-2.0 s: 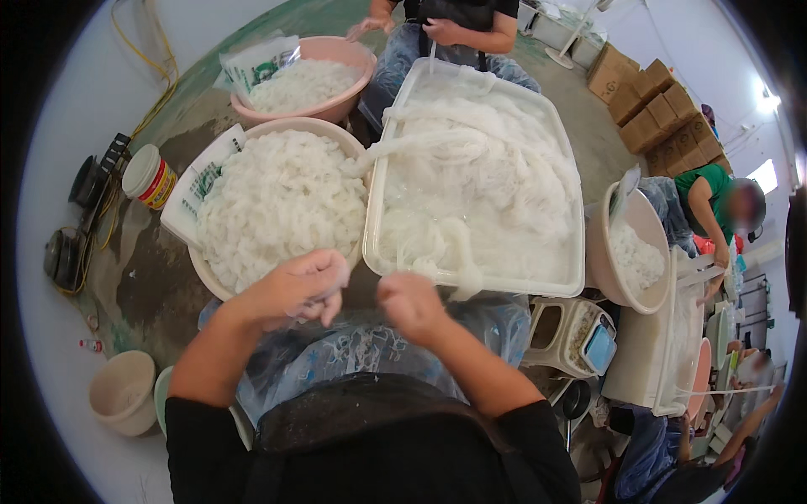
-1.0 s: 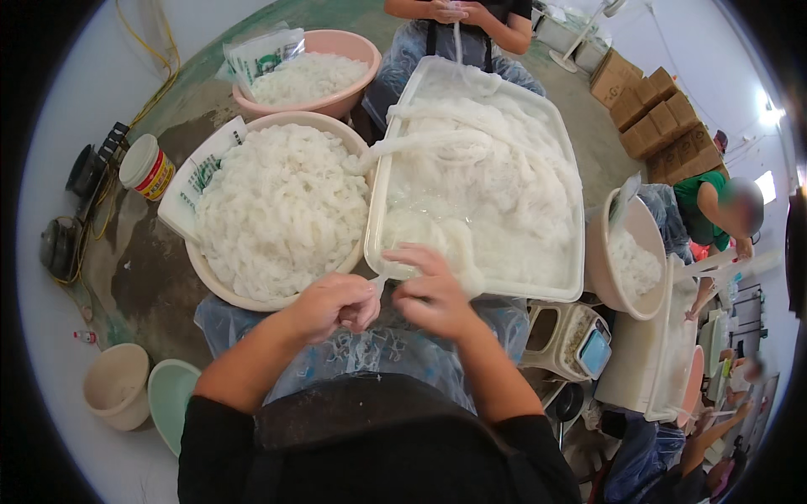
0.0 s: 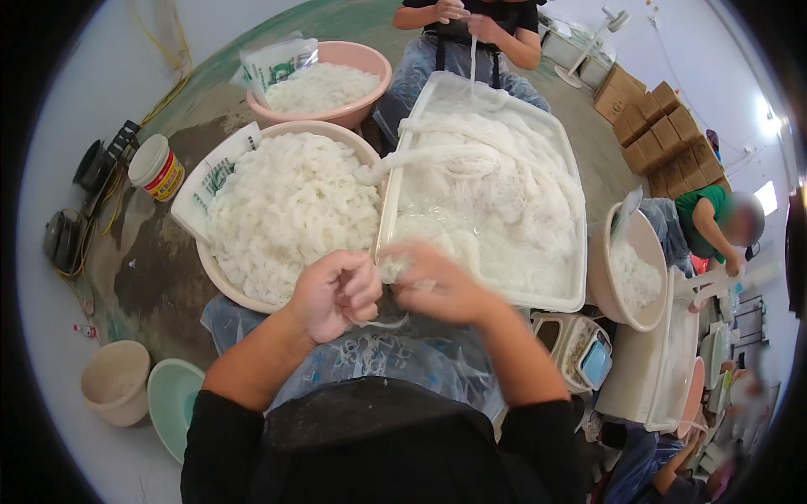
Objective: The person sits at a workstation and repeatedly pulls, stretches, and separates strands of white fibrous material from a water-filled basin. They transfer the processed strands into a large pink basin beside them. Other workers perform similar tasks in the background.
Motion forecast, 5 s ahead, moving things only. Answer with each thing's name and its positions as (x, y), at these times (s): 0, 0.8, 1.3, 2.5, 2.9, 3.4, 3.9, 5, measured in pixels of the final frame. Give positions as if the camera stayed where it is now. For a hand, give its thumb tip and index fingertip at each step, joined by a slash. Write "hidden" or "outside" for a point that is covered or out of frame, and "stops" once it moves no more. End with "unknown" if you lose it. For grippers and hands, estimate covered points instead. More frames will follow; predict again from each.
thin white noodle strand: (382, 321) (375, 297) (377, 289) (381, 293) (385, 282) (391, 304) (380, 285) (362, 280)
left hand: (348, 253)/(332, 290) (375, 302)/(378, 290) (359, 269)/(369, 266) (374, 299)/(378, 291) (340, 274)/(341, 268) (317, 270)/(324, 269) (393, 297)/(397, 266) (373, 292)/(382, 270)
right hand: (404, 293)/(407, 288) (387, 307)/(386, 304) (388, 329)/(378, 313) (394, 300)/(397, 300) (444, 301)/(443, 298) (404, 295)/(399, 299) (436, 298)/(427, 295) (377, 302)/(372, 291)

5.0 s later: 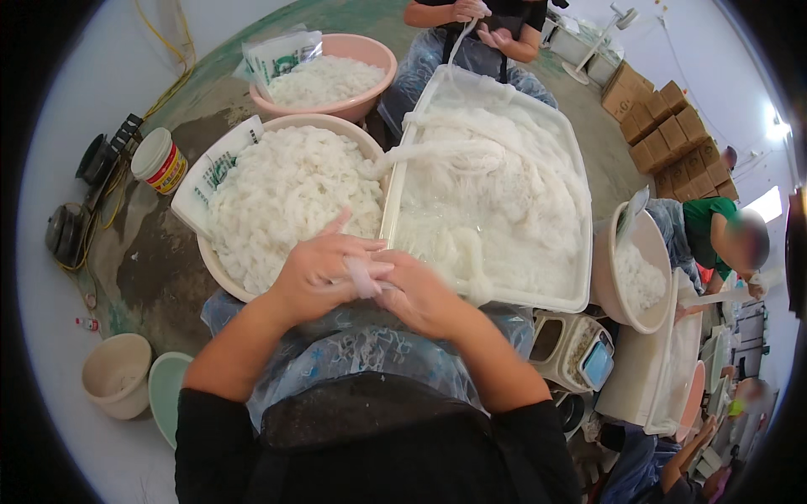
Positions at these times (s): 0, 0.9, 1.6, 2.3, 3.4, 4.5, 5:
thin white noodle strand: hidden hidden hidden (412, 285) (447, 235) (390, 271) (407, 293)
left hand: (374, 290)/(384, 268) (321, 259)/(321, 240) (406, 299)/(409, 289) (404, 294)/(406, 300) (446, 186)/(449, 199) (380, 257)/(395, 260) (393, 295)/(392, 287)
right hand: (378, 300)/(373, 289) (454, 212)/(445, 217) (424, 300)/(420, 291) (427, 307)/(419, 303) (423, 309)/(418, 300) (396, 302)/(398, 289) (406, 311)/(407, 304)

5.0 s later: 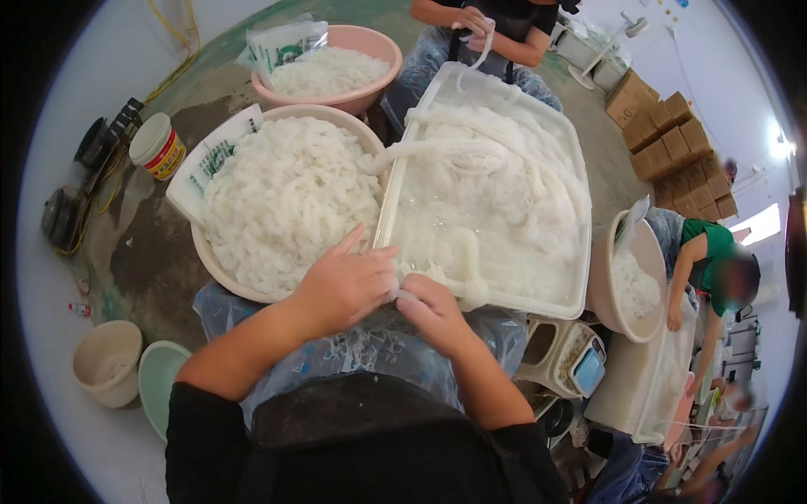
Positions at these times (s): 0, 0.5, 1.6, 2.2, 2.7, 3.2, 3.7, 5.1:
thin white noodle strand: (401, 292) (376, 304) (416, 281) (397, 282) (381, 276) (389, 280) (399, 289) (347, 279)
left hand: (386, 295)/(386, 287) (349, 242)/(359, 254) (379, 258)/(385, 289) (374, 259)/(365, 299) (385, 270)/(408, 266) (370, 277)/(373, 271) (350, 266)/(353, 257) (329, 231)/(347, 243)
right hand: (399, 311)/(400, 304) (400, 310)/(398, 308) (448, 271)/(447, 273) (393, 297)/(393, 295) (382, 290)/(389, 281) (406, 305)/(408, 296) (423, 293)/(417, 299) (372, 322)/(374, 316)

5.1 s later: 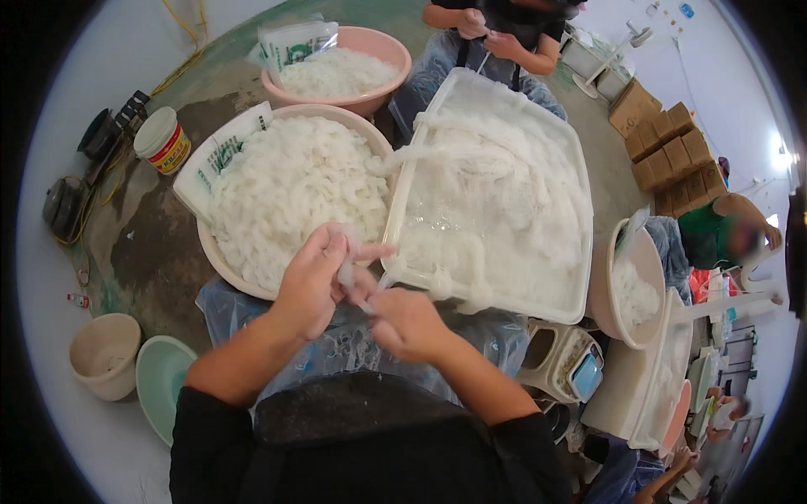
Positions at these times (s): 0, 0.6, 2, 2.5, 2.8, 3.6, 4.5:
thin white noodle strand: (354, 280) (372, 285) (381, 303) (371, 296) (372, 286) (377, 300) (370, 285)
left hand: (337, 232)/(355, 244) (382, 298)/(387, 265) (396, 318)/(408, 300) (373, 303)/(382, 289) (343, 266)/(355, 263) (393, 326)/(403, 296) (339, 256)/(351, 262)
right hand: (377, 323)/(379, 318) (391, 318)/(385, 310) (434, 325)/(421, 314) (387, 306)/(381, 298) (407, 304)/(409, 289) (452, 309)/(446, 302) (391, 300)/(397, 285)

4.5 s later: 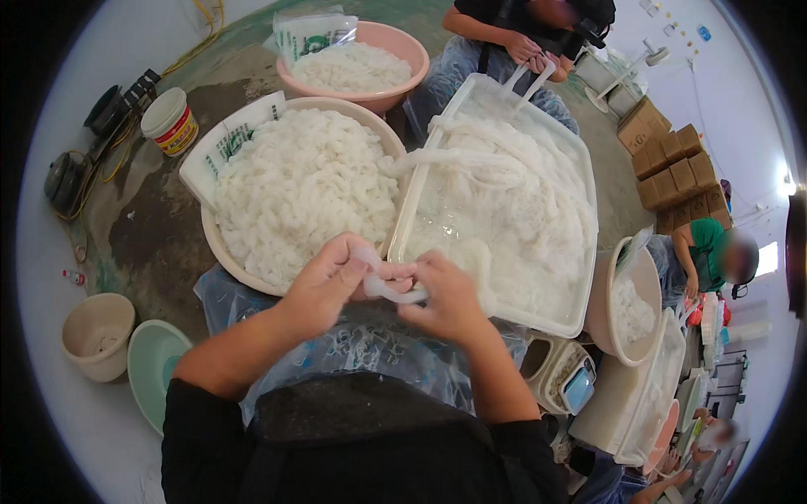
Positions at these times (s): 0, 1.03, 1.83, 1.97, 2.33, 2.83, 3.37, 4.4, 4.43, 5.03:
thin white noodle strand: (383, 286) (361, 265) (399, 283) (411, 287) (377, 238) (295, 128) (388, 259) (385, 284) (379, 279) (391, 268)
left hand: (358, 256)/(368, 262) (379, 286)/(396, 271) (370, 269)/(375, 274) (390, 277)/(399, 248) (375, 224)/(391, 190) unknown
right hand: (402, 303)/(409, 289) (383, 302)/(380, 290) (406, 306)/(405, 305) (395, 347)/(394, 345) (397, 255)/(391, 252) (504, 147)/(492, 147) (411, 305)/(413, 296) (391, 329)/(384, 330) (393, 323)/(387, 324) (424, 315)/(416, 311)

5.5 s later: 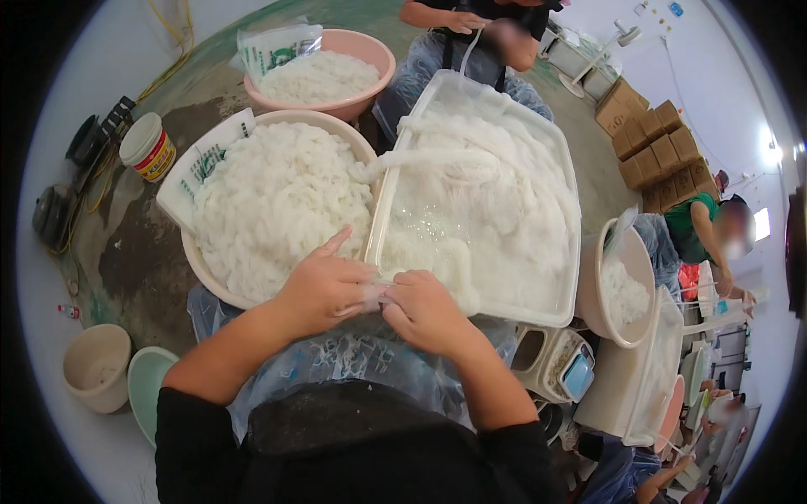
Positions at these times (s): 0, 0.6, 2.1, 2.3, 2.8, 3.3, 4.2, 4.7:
thin white noodle strand: (373, 295) (336, 309) (359, 293) (344, 314) (372, 329) (375, 293) (361, 277) (373, 290)
left hand: (375, 306)/(382, 295) (328, 273)/(344, 283) (328, 261)/(344, 269) (332, 258)/(343, 274) (371, 277)/(391, 286) (373, 295)/(375, 300) (362, 263)/(371, 267) (366, 297)/(370, 292)
right hand: (391, 307)/(392, 303) (370, 343)/(368, 342) (373, 321)/(373, 295) (371, 319)/(369, 317) (378, 357)/(365, 350) (374, 340)/(364, 321) (384, 335)/(376, 332) (381, 302)/(384, 298)

